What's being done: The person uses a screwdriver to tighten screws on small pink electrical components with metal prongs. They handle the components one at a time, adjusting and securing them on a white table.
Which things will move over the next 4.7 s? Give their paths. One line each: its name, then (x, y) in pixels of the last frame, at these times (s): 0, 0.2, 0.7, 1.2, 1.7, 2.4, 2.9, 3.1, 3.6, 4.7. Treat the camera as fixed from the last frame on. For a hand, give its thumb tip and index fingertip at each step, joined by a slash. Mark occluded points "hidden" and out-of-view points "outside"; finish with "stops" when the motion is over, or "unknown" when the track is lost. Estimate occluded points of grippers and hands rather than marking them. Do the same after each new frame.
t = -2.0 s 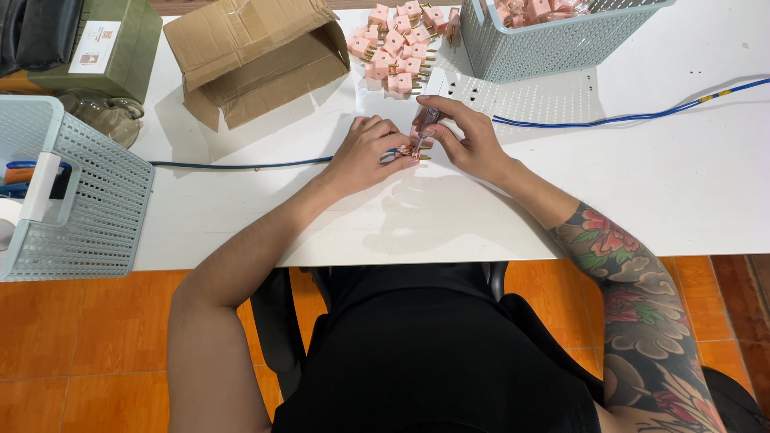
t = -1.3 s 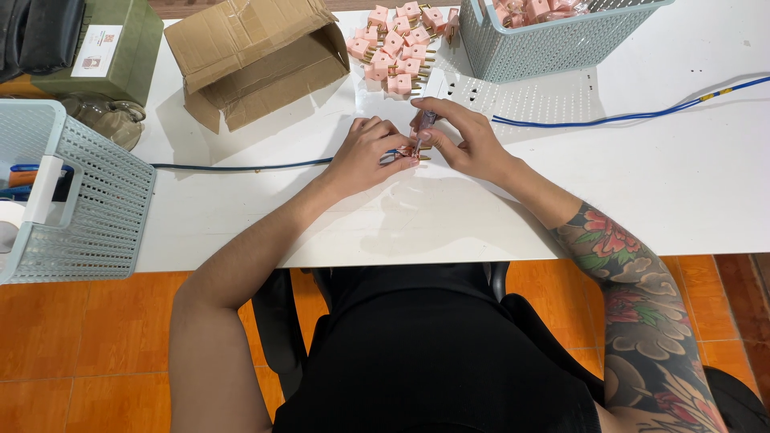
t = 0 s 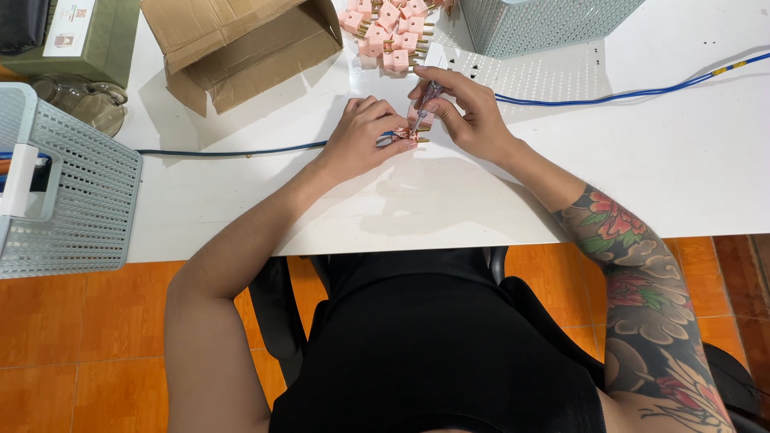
clear-handled screwdriver: (426, 101) (426, 101) (421, 107) (416, 112) (420, 111) (424, 106) (426, 105) (423, 106) (427, 101) (448, 93)
right hand: (431, 99)/(418, 71) (432, 99)/(417, 75) (422, 107)/(405, 79) (408, 118)/(396, 89) (413, 112)/(404, 90) (425, 107)/(417, 76) (431, 104)/(419, 69) (420, 110)/(415, 78) (422, 108)/(419, 70) (430, 110)/(429, 79)

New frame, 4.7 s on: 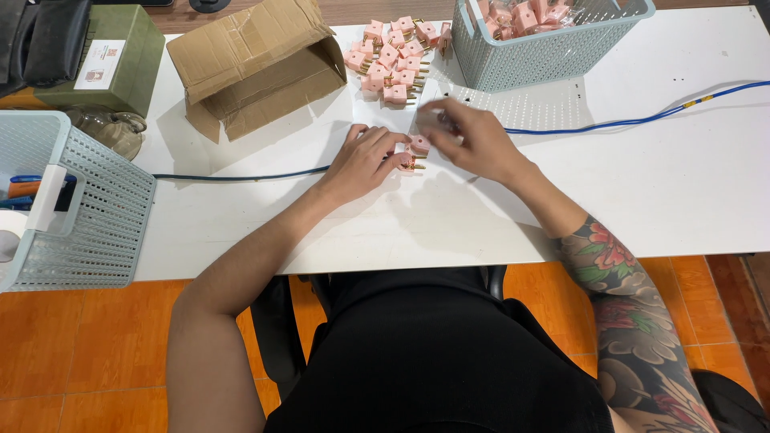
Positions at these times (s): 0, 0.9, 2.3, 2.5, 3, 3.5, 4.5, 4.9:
clear-handled screwdriver: (443, 121) (429, 155) stops
left hand: (409, 157)/(406, 142) (376, 142)/(380, 133) (403, 170)/(401, 157) (403, 170)/(401, 158) stops
right hand: (426, 136)/(425, 109) (414, 172)/(416, 154) (415, 172)/(417, 153) (414, 171)/(416, 153) stops

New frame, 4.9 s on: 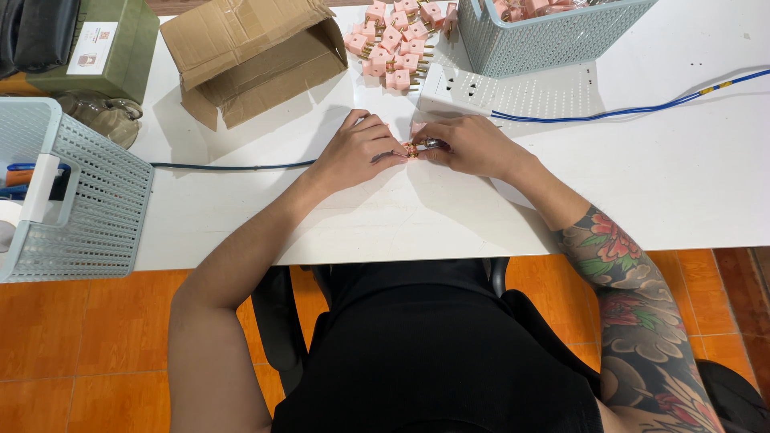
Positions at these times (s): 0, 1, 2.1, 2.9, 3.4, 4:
clear-handled screwdriver: (433, 143) (444, 111) (435, 112) (433, 113) (430, 115) (418, 115)
right hand: (418, 156)/(420, 142) (434, 116)/(423, 96) (434, 117)/(432, 80) (436, 115)/(433, 76) (422, 121)/(425, 89) (422, 114)/(408, 87)

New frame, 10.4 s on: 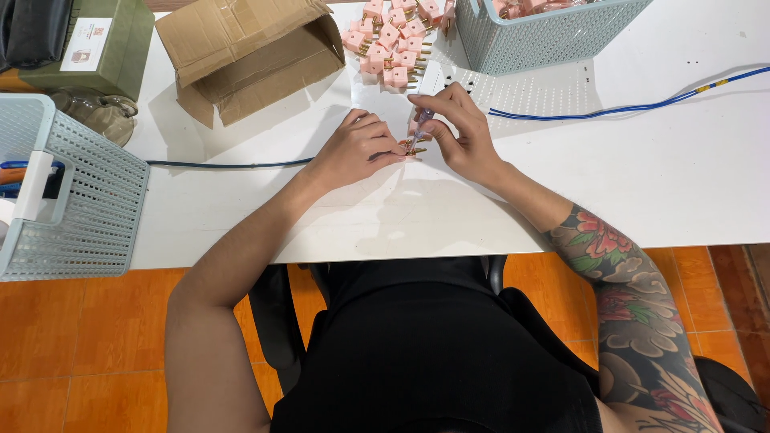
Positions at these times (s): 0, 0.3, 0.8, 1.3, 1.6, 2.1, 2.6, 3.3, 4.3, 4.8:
right hand: (428, 122)/(415, 98) (417, 129)/(409, 104) (419, 127)/(410, 102) (417, 128)/(406, 99) (421, 123)/(407, 96) (417, 129)/(410, 106) (411, 134)/(404, 109) (414, 130)/(405, 111) (423, 125)/(408, 105) (417, 131)/(408, 112)

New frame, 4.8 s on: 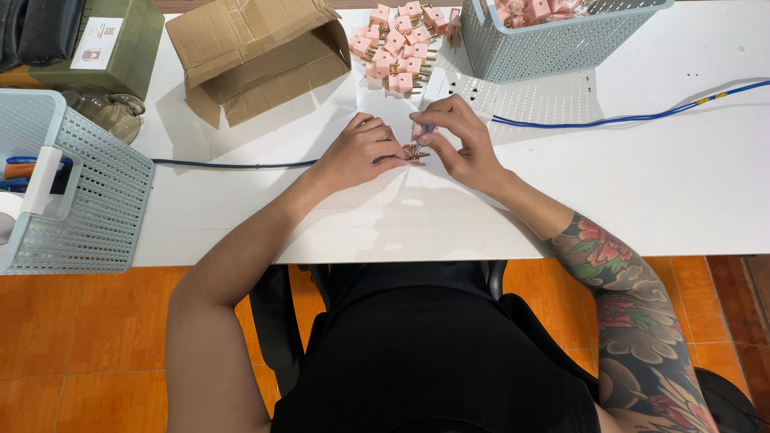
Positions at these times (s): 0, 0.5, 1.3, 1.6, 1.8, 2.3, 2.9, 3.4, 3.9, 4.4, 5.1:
clear-handled screwdriver: (425, 131) (423, 131) (433, 146) stops
left hand: (406, 159)/(401, 158) (407, 158)/(402, 158) (407, 162)/(405, 148) (405, 161)/(403, 144) stops
right hand: (422, 135)/(414, 116) (421, 135)/(412, 110) (414, 154)/(419, 145) (410, 160)/(417, 135) (412, 159)/(415, 142) (411, 159)/(417, 142) (414, 157)/(419, 138) (417, 157)/(416, 150) (414, 147)/(416, 138) (414, 159)/(420, 138) (414, 161)/(417, 139)

